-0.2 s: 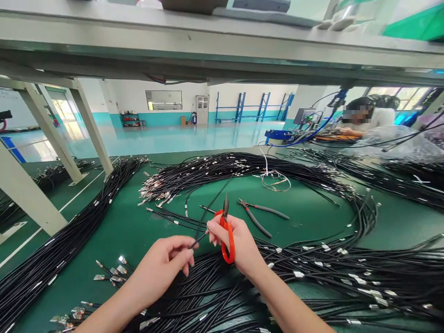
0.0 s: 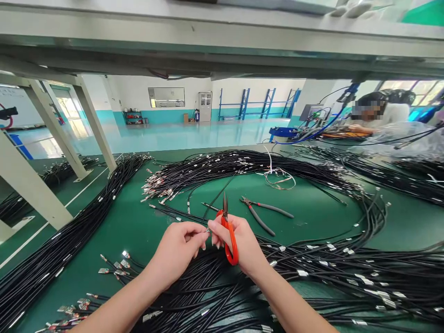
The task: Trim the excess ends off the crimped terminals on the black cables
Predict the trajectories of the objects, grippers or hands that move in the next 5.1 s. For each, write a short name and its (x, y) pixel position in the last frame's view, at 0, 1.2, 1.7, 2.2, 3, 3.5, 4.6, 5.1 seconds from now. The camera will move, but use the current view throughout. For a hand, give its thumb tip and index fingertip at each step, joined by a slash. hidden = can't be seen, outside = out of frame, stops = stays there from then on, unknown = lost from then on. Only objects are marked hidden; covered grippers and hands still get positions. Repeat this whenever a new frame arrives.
orange-handled scissors: (228, 233) (218, 238) (218, 238) (220, 237) (209, 236) (206, 248) (204, 246) (214, 234)
black cable with crimped terminal: (209, 231) (199, 237) (199, 237) (201, 237) (195, 244) (193, 240) (165, 227) (174, 217)
left hand: (210, 234)/(209, 248) (202, 236)/(199, 244) (202, 236)/(198, 245) (204, 242)/(203, 242) (129, 256)/(133, 244) (190, 240)/(188, 245) (163, 224)/(172, 225) (136, 204)/(137, 204)
right hand: (208, 222)/(214, 232) (200, 229)/(210, 236) (199, 232)/(208, 239) (201, 229)/(209, 236) (218, 238)/(211, 242) (216, 246)/(205, 252) (214, 243)/(208, 251) (212, 233)/(210, 237)

